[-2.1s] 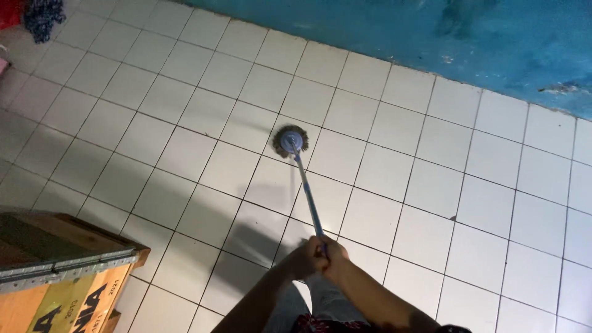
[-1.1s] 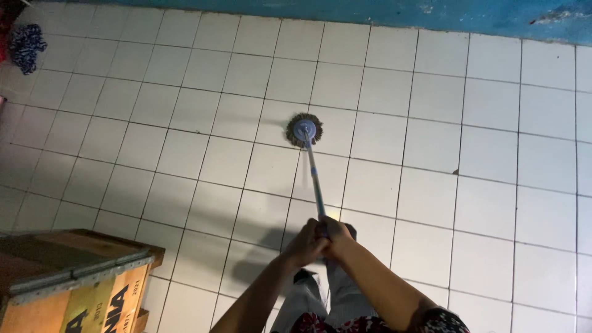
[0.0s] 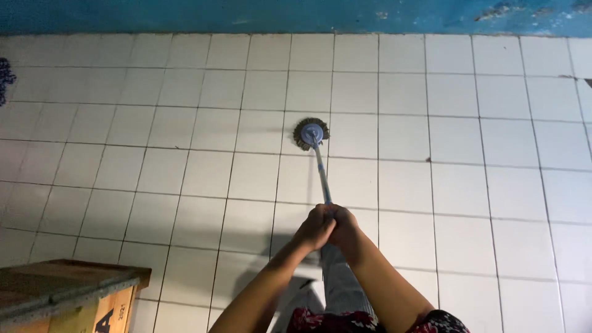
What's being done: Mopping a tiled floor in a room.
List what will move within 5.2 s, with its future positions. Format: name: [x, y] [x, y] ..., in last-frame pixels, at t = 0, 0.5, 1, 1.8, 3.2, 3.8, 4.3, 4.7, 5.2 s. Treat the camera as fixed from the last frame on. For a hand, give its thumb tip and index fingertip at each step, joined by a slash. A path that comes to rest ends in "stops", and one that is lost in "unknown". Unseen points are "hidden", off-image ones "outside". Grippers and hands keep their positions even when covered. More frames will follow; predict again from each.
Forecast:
spin mop with round blue head and metal handle: [320, 165] [319, 173] [307, 148] [338, 178] [361, 145] [345, 185] [338, 173] [334, 149] [344, 170]
left hand: [332, 220]/[327, 208] [322, 236]/[322, 225] [322, 219]/[319, 207] [344, 248]/[341, 236] [388, 209]/[373, 194] [374, 256]/[359, 241] [371, 239]/[356, 227] [378, 205]/[364, 200] [392, 223]/[379, 220]
right hand: [328, 204]/[322, 206] [324, 216]/[318, 220] [318, 203]/[318, 208] [343, 229]/[336, 230] [377, 189]/[373, 192] [362, 233]/[354, 236] [358, 221]/[349, 226] [360, 187]/[358, 197] [371, 206]/[367, 218]

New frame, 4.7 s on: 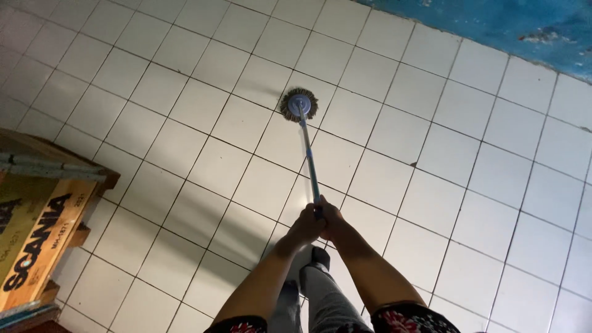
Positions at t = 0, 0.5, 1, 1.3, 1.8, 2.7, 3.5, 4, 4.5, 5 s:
spin mop with round blue head and metal handle: [308, 148] [306, 172] [262, 215] [250, 219] [218, 192] [188, 230] [169, 202] [163, 201] [158, 223] [167, 228]
left hand: [324, 220]/[316, 210] [323, 243]/[316, 235] [278, 293]/[277, 271] [257, 296]/[256, 279] [240, 260]/[239, 254] [211, 313]/[211, 286] [192, 275]/[193, 264] [189, 269]/[188, 264] [181, 294]/[182, 284] [175, 310]/[180, 294]
right hand: [321, 195]/[314, 204] [321, 218]/[311, 228] [280, 261]/[270, 270] [262, 265]/[256, 268] [238, 239]/[234, 248] [216, 278]/[210, 282] [194, 252]/[190, 249] [186, 246]/[182, 259] [185, 267]/[181, 281] [193, 277]/[189, 278]

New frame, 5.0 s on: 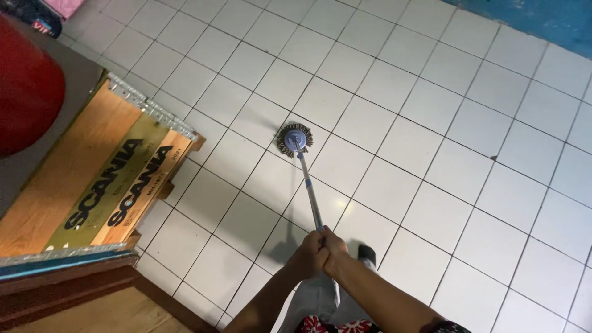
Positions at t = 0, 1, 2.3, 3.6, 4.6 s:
spin mop with round blue head and metal handle: [307, 179] [354, 188] [412, 129] [425, 185] [433, 191]
left hand: [326, 249]/[324, 237] [374, 252]/[367, 242] [411, 180]/[406, 179] [414, 250]/[412, 239] [446, 262]/[429, 249]
right hand: [323, 228]/[319, 229] [366, 233]/[358, 236] [407, 173]/[399, 177] [408, 236]/[401, 236] [435, 239]/[422, 242]

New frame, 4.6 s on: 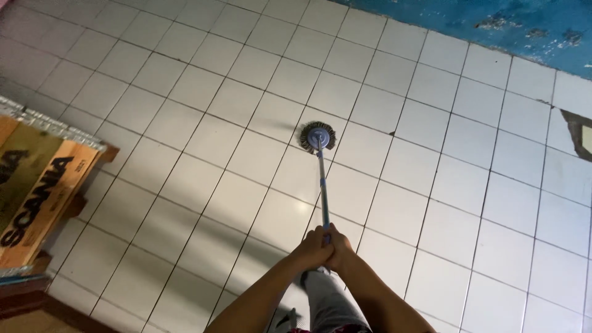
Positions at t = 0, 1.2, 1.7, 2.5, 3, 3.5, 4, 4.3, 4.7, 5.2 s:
spin mop with round blue head and metal handle: [323, 179] [274, 206] [284, 221] [268, 243] [248, 222] [278, 246] [218, 250] [189, 251] [168, 248] [125, 268]
left hand: [332, 245]/[323, 235] [297, 279]/[290, 263] [306, 301]/[304, 287] [286, 332]/[282, 325] [296, 283]/[293, 281] [362, 318]/[337, 314] [286, 304]/[281, 289] [254, 291]/[249, 274] [240, 272]/[221, 258] [216, 261]/[201, 244]
right hand: [331, 225]/[320, 229] [295, 256]/[292, 250] [307, 274]/[305, 267] [289, 297]/[287, 287] [286, 257]/[283, 266] [339, 282]/[333, 284] [275, 274]/[274, 279] [244, 267]/[243, 273] [224, 254]/[227, 260] [186, 248]/[198, 262]

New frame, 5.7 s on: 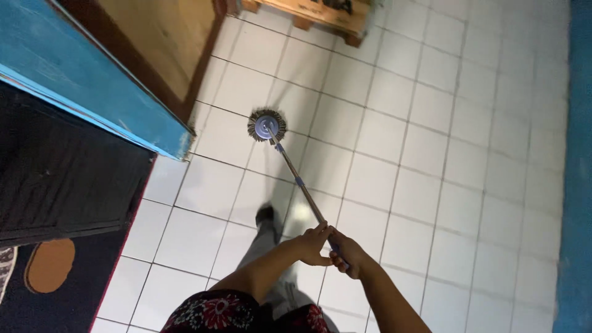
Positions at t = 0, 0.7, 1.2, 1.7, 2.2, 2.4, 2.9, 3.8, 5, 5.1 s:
spin mop with round blue head and metal handle: [298, 179] [252, 151] [292, 184] [275, 165] [249, 121] [248, 101] [266, 110] [276, 127] [302, 148] [307, 146]
left hand: [331, 266]/[329, 226] [296, 218]/[291, 191] [350, 241]/[333, 209] [334, 224]/[311, 194] [294, 193]/[279, 157] [285, 170]/[277, 138] [304, 184]/[303, 153] [312, 205]/[313, 175] [366, 181]/[365, 166] [372, 171]/[367, 157]
right hand: [333, 230]/[324, 232] [287, 192]/[279, 195] [339, 221]/[331, 219] [322, 202]/[315, 203] [287, 167]/[283, 166] [280, 144]/[276, 146] [298, 156]/[293, 163] [312, 173]/[306, 185] [370, 162]/[364, 168] [375, 156]/[368, 162]

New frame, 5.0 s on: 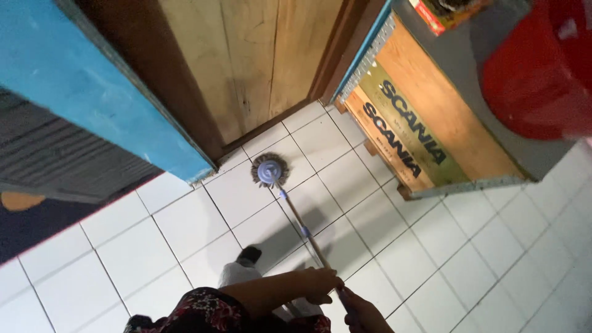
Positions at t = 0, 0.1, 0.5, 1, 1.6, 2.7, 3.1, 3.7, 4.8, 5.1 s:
spin mop with round blue head and metal handle: [302, 227] [307, 229] [301, 200] [336, 198] [353, 162] [357, 207] [344, 192] [360, 135] [384, 151] [387, 156]
left hand: [330, 305]/[341, 288] [343, 300]/[350, 281] [333, 253]/[334, 232] [383, 247]/[382, 237] [388, 211]/[389, 200] [380, 238]/[379, 217] [354, 203]/[353, 190] [403, 127]/[376, 118] [355, 190]/[347, 190] [353, 190]/[349, 190]
right hand: [347, 290]/[339, 289] [355, 289]/[347, 286] [343, 243]/[334, 241] [386, 234]/[379, 241] [390, 201]/[394, 210] [383, 228]/[384, 237] [371, 204]/[362, 197] [325, 184]/[317, 171] [373, 170]/[380, 173] [384, 185]/[391, 183]

